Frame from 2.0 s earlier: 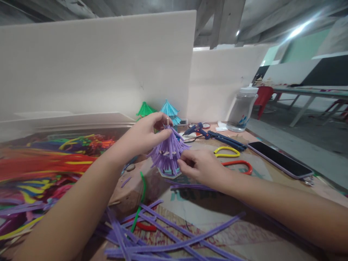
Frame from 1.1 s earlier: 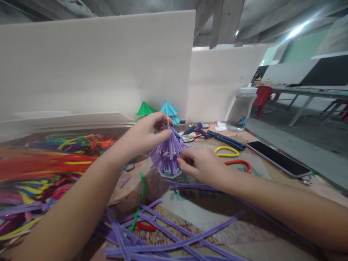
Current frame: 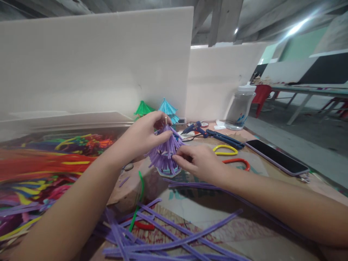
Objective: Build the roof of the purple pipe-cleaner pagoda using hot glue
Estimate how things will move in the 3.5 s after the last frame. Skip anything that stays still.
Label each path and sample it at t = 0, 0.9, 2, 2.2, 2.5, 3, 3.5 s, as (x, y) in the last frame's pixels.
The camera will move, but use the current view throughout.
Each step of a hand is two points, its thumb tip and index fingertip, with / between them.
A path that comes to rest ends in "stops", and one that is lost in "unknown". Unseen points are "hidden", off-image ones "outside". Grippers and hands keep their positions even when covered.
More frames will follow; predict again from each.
purple pipe-cleaner pagoda: (167, 151) (164, 144) (166, 144) (166, 146) (167, 145) (165, 144) (162, 143)
left hand: (170, 132)/(169, 129) (163, 122)/(167, 112) (165, 153)/(163, 125) (163, 152)/(161, 124) (162, 150)/(161, 129) (160, 138)/(156, 137) (155, 98)/(154, 105)
right hand: (173, 158)/(180, 165) (199, 130)/(204, 137) (203, 138)/(205, 142) (203, 139)/(205, 142) (203, 139)/(205, 142) (204, 136)/(206, 139) (196, 131)/(198, 128)

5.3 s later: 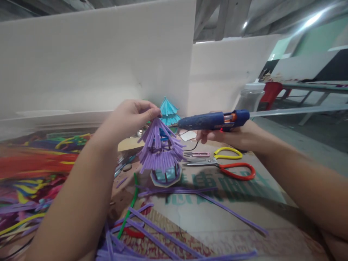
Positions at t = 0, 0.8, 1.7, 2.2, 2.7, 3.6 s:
purple pipe-cleaner pagoda: (162, 152) (163, 146) (173, 146) stops
blue hot glue gun: (216, 121) (208, 132) (212, 126) (210, 128) (208, 129) (207, 133)
red-handled scissors: (225, 168) (219, 154) stops
yellow-handled scissors: (224, 154) (230, 149) (225, 150) (225, 150) (225, 150) hidden
left hand: (159, 111)/(157, 120) (162, 109)/(159, 118) (175, 118)/(171, 123) (174, 118)/(169, 123) stops
right hand: (205, 136)/(201, 135) (209, 142)/(201, 141) (200, 140)/(196, 133) (200, 142)/(200, 138) (199, 143)/(195, 134) (197, 145)/(192, 133)

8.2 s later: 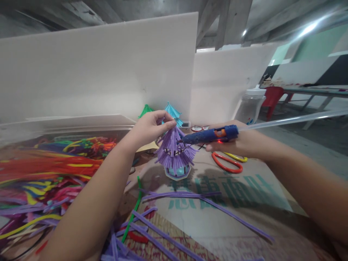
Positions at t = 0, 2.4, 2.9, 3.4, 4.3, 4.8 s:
blue hot glue gun: (212, 136) hidden (209, 147) (209, 146) stops

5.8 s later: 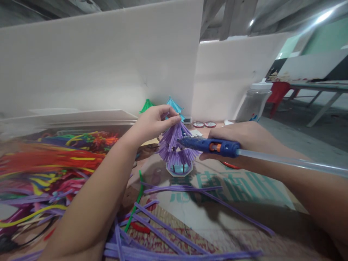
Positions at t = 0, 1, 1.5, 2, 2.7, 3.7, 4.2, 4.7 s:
blue hot glue gun: (210, 146) (212, 145) (212, 142) (213, 141) (214, 143) (198, 126) (199, 127) hidden
left hand: (181, 119)/(176, 123) (181, 119)/(175, 123) (181, 119)/(175, 123) (181, 120)/(175, 123) (181, 119)/(175, 123) (173, 104)/(170, 110) (165, 87)/(172, 104) (171, 93)/(175, 107)
right hand: (201, 155)/(206, 147) (203, 153)/(213, 146) (203, 149)/(214, 145) (201, 150)/(206, 142) (203, 156)/(206, 147) (196, 132)/(200, 131) (201, 133)/(203, 132) unknown

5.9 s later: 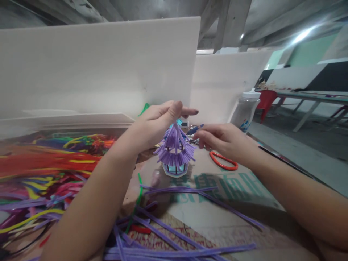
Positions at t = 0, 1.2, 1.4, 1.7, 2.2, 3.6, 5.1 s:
left hand: (188, 99)/(192, 115) (194, 101)/(207, 118) (205, 112)/(214, 123) (212, 117)/(217, 125) (182, 107)/(178, 102) (182, 120)/(177, 126) (182, 121)/(178, 127)
right hand: (197, 132)/(199, 145) (204, 141)/(200, 147) (197, 146)/(193, 154) (193, 151)/(195, 158) (189, 154)/(199, 164) (182, 161)/(187, 165) (181, 157)/(186, 159)

